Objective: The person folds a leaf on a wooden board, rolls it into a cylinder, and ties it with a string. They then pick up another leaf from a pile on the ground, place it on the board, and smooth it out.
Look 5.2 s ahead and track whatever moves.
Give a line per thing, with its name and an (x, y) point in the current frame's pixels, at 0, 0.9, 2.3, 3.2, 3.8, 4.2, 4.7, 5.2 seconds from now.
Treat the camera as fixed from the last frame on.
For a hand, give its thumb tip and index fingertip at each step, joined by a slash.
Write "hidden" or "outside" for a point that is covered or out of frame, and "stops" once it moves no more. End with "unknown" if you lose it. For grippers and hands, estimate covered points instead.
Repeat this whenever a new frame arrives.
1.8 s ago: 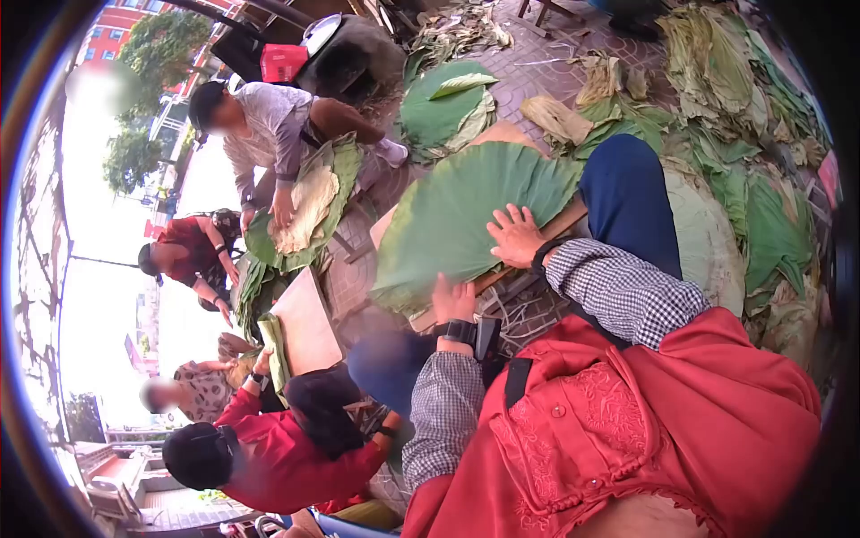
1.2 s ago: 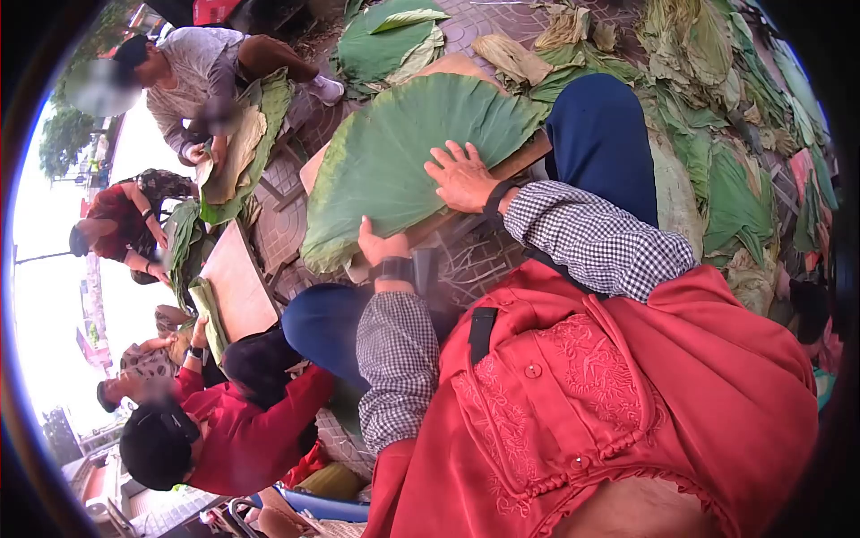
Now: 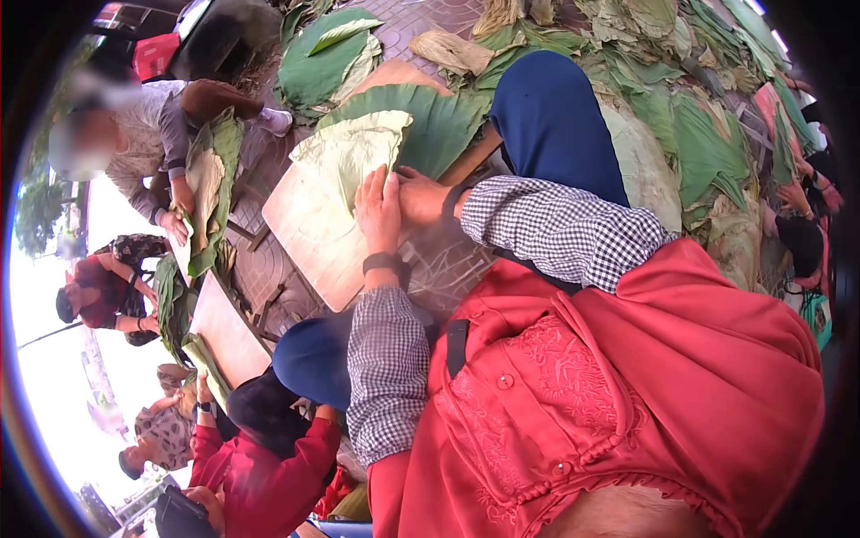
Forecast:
large green lotus leaf with pale underside: (383, 145) (375, 159) (375, 151) (341, 169) (344, 172) (346, 171) (351, 172) (349, 178)
left hand: (392, 179)/(385, 166) (417, 191)/(395, 173) (419, 194)/(396, 175) (420, 202)/(401, 183) (398, 211)/(391, 198) (349, 205)/(337, 194) (385, 206)/(376, 203) (384, 219)/(340, 222)
right hand: (398, 218)/(380, 208) (425, 149)/(428, 148) (425, 132)/(428, 132) (397, 186)/(375, 177) (395, 202)/(373, 198) (399, 224)/(376, 216) (375, 158)/(358, 135) (375, 186)/(359, 159)

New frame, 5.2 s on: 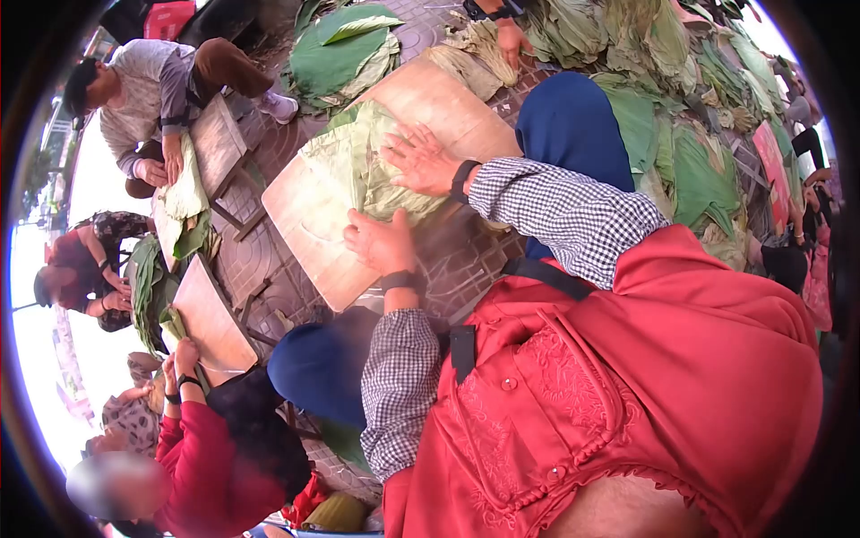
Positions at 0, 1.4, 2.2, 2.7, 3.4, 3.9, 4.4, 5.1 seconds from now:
large green lotus leaf with pale underside: (370, 168) (381, 147) (380, 160) (379, 160) (385, 157) (380, 156) (386, 164) (387, 192)
white tying string: (331, 241) (331, 241) (331, 241) (331, 241) (331, 241) (331, 241) (381, 222) (365, 223)
left hand: (401, 215)/(353, 213) (409, 159)/(399, 166) (389, 183)/(382, 171) (385, 185)/(377, 172) (400, 180)/(395, 168) (406, 182)/(395, 168) (378, 223)/(364, 210) (373, 235)/(355, 220)
right hand: (395, 180)/(382, 150) (414, 184)/(406, 170) (421, 200)/(398, 181) (410, 185)/(400, 173) (407, 181)/(402, 170) (421, 160)/(429, 158) (431, 174)/(431, 166) (430, 201)/(436, 192)

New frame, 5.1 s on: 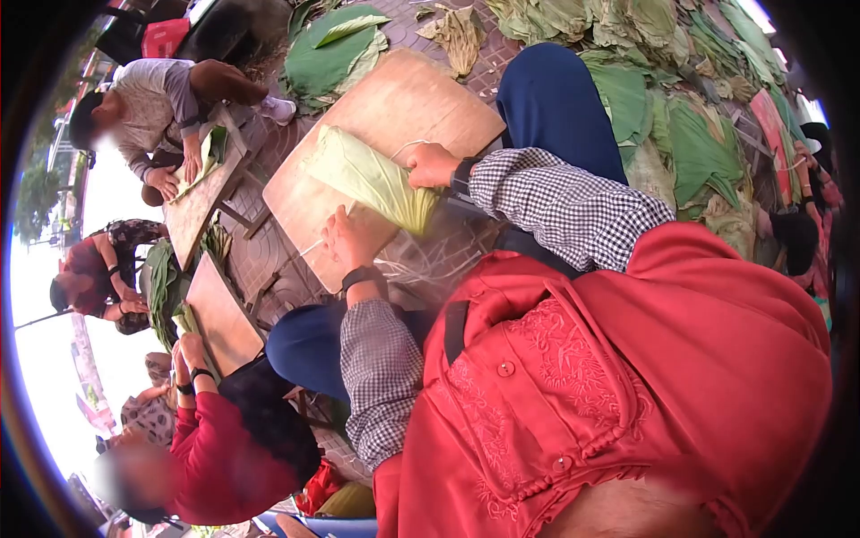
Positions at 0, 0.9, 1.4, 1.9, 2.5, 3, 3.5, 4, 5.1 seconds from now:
white tying string: (352, 208) (372, 184) (397, 149) (382, 150) (353, 166) (362, 172) (368, 168) (362, 173) (374, 170)
left hand: (364, 220)/(347, 208) (363, 181)/(367, 171) (389, 168)/(386, 158) (386, 165)/(388, 158) (367, 165)/(369, 159) (368, 175)/(365, 175) (369, 171)/(371, 174) (358, 177)/(364, 176) (378, 173)/(368, 158)
right hand: (414, 184)/(420, 176) (413, 185)/(412, 177) (415, 132)/(421, 119) (394, 135)/(401, 139) (369, 166)/(361, 157) (360, 147)/(358, 148) (369, 157)/(372, 156) (371, 168)/(378, 166) (391, 174)/(387, 170)

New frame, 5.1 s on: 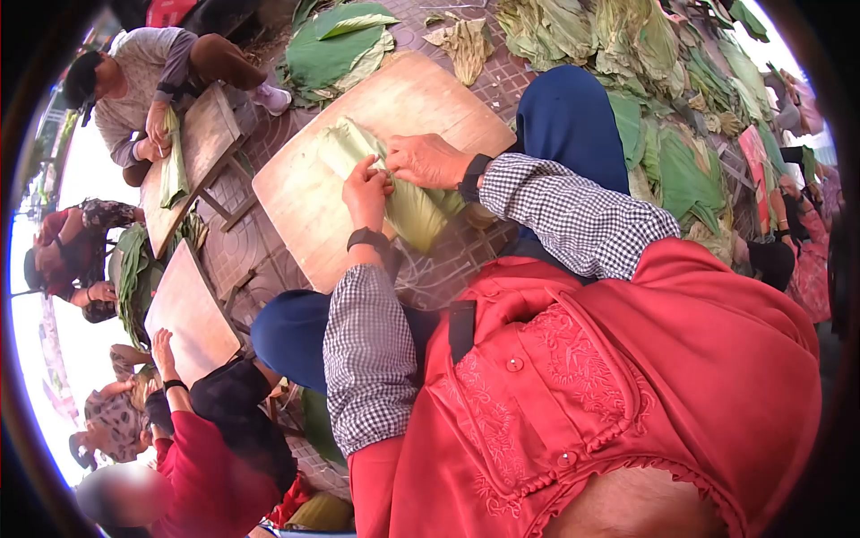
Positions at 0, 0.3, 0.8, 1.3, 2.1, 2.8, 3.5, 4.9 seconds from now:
left hand: (383, 172)/(373, 156) (383, 174)/(356, 145) (385, 172)/(384, 159) (389, 172)/(393, 166) (378, 185)/(372, 174) (389, 190)/(383, 180) (450, 199)/(389, 183) (425, 217)/(377, 183)
right hand: (400, 173)/(396, 169) (385, 173)/(378, 167) (389, 157)/(387, 161) (391, 158)/(387, 163) (407, 153)/(402, 148) (393, 166)/(395, 161) (389, 183)/(376, 157) (388, 181)/(381, 154)

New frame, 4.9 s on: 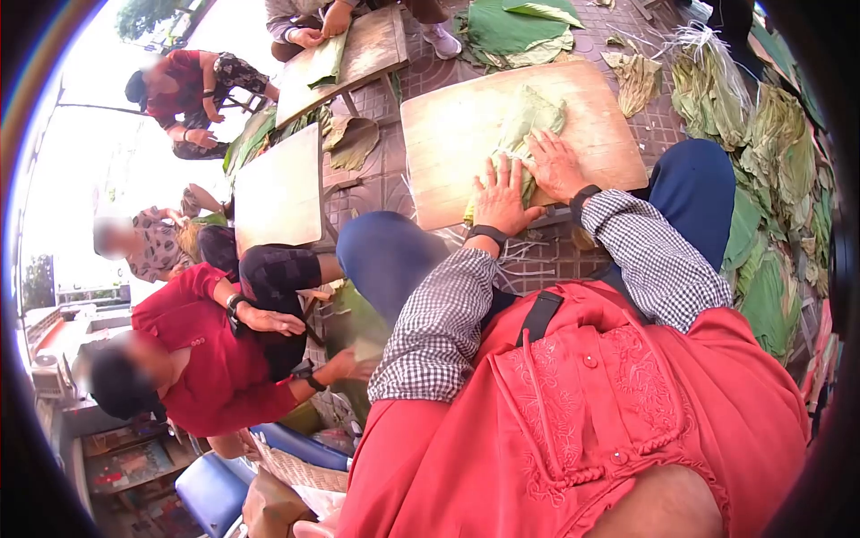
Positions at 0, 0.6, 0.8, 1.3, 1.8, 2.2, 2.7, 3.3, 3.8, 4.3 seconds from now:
large green lotus leaf with pale underside: (517, 155) (526, 146) (521, 146) (521, 147) (514, 147) (391, 125) (256, 209) (279, 198) stops
white tying string: (516, 157) (516, 157) (516, 157) (516, 157) (516, 155) (387, 110) hidden hidden hidden hidden
left hand: (542, 210)/(516, 160) (540, 204)/(511, 152) (540, 214)/(508, 162) (535, 213)/(506, 161) (519, 210)/(497, 158) (398, 154)/(393, 136) (293, 184)/(277, 188) (482, 126)/(473, 113) (491, 126)/(487, 119) (485, 125)/(478, 114)
right hand: (525, 163)/(530, 138) (528, 163)/(531, 137) (527, 163)/(531, 137) (537, 154)/(548, 127) (553, 159)/(561, 138) (552, 163)/(561, 137) (548, 164)/(561, 135) (539, 158)/(541, 150) (514, 248)/(508, 244) (501, 247)/(500, 245)

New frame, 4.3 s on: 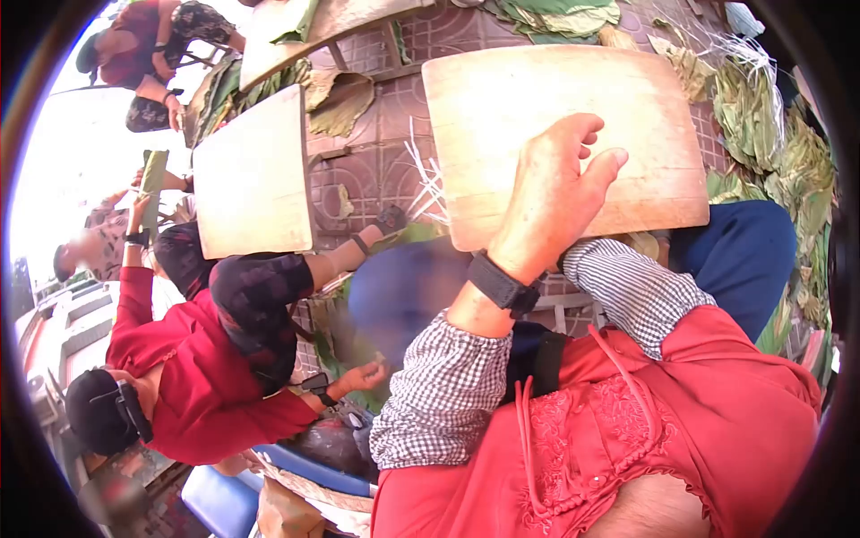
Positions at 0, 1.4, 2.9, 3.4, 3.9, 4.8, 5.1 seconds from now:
white tying string: (427, 182) (570, 136) (588, 130) stops
small green leaf with dry curled edge: hidden hidden (748, 244) (748, 244) (742, 233) (734, 278) (715, 298)
left hand: (618, 155)/(598, 126) (503, 139)/(500, 138) (591, 190)/(560, 135) unknown
right hand: (528, 247)/(525, 244) (634, 137)/(629, 133) (730, 156)/(737, 129) (736, 284)/(731, 282) (703, 230)/(709, 216) (715, 287)/(716, 284) (698, 324)/(696, 322)

